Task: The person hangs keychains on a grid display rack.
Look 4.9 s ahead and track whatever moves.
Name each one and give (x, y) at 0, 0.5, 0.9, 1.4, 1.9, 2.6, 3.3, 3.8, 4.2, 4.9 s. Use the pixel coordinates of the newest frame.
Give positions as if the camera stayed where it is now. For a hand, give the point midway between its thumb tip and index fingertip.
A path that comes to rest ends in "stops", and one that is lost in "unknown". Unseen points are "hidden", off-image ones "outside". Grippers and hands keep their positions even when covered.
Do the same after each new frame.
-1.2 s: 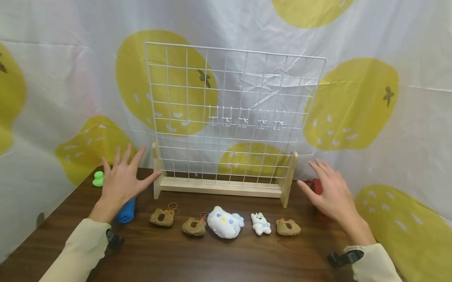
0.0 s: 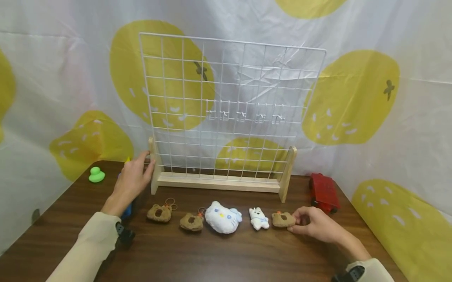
brown capybara plush keychain: (283, 219) (280, 218) (280, 218) (278, 216) (278, 217) (282, 222) (285, 191) (284, 167) (278, 154) (278, 145)
right hand: (290, 222) (289, 220) (289, 218) (284, 214) (288, 218) (290, 202) (291, 168) (286, 147) (283, 129) (285, 118)

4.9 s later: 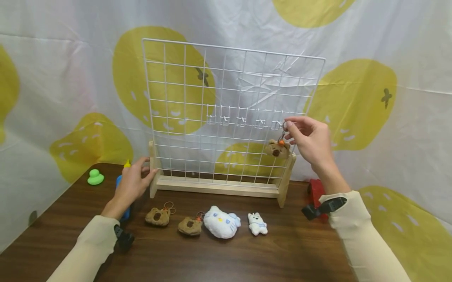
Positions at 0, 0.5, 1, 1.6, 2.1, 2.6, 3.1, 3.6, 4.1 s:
small white dog plush keychain: (257, 225) (257, 225) (257, 225) (257, 225) (257, 225) (256, 226) (257, 227) (258, 226) (254, 213)
right hand: (285, 123) (279, 125) (283, 131) (271, 172) (258, 204) (255, 214) (255, 216) (254, 210) (256, 197)

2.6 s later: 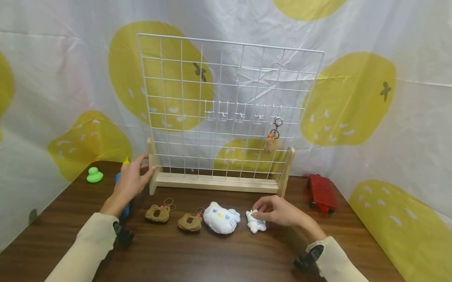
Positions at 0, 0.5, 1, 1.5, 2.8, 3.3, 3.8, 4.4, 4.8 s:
small white dog plush keychain: (256, 222) (256, 223) (258, 221) (253, 209) (249, 153) (250, 139) (250, 141) (257, 140) (257, 140)
right hand: (255, 210) (255, 211) (254, 206) (255, 193) (256, 138) (262, 126) (261, 131) (255, 155) (247, 175)

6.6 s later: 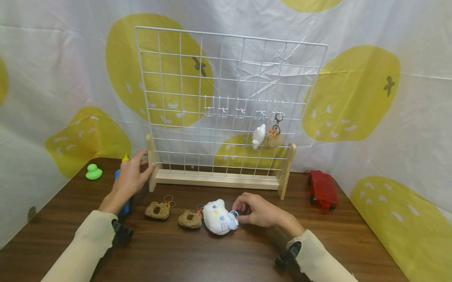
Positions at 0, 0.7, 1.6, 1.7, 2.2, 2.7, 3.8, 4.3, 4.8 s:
white Hello Kitty plush keychain: (220, 218) (220, 217) (228, 210) (231, 208) (230, 186) (235, 165) (238, 140) stops
right hand: (237, 211) (240, 212) (242, 188) (242, 186) (240, 165) (244, 143) (245, 114) (246, 113) (249, 115)

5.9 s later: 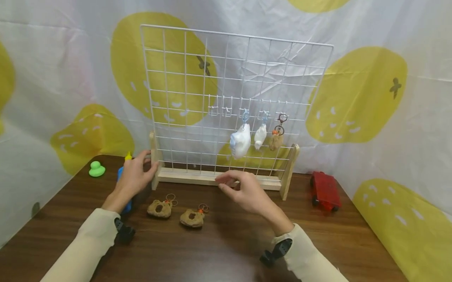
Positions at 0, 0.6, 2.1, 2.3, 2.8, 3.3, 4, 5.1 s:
brown capybara plush keychain: (191, 219) (191, 219) (193, 220) (193, 219) (199, 213) (206, 193) (217, 141) (223, 137)
right hand: (221, 181) (210, 197) (213, 208) (215, 210) (218, 194) (220, 170) (230, 123) (232, 117)

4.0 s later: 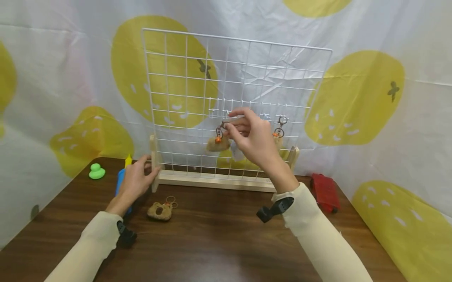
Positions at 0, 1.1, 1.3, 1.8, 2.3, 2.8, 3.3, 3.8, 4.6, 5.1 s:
right hand: (230, 125) (232, 119) (234, 123) (233, 141) (206, 166) (184, 194) (180, 202) (187, 204) (185, 208) (177, 208)

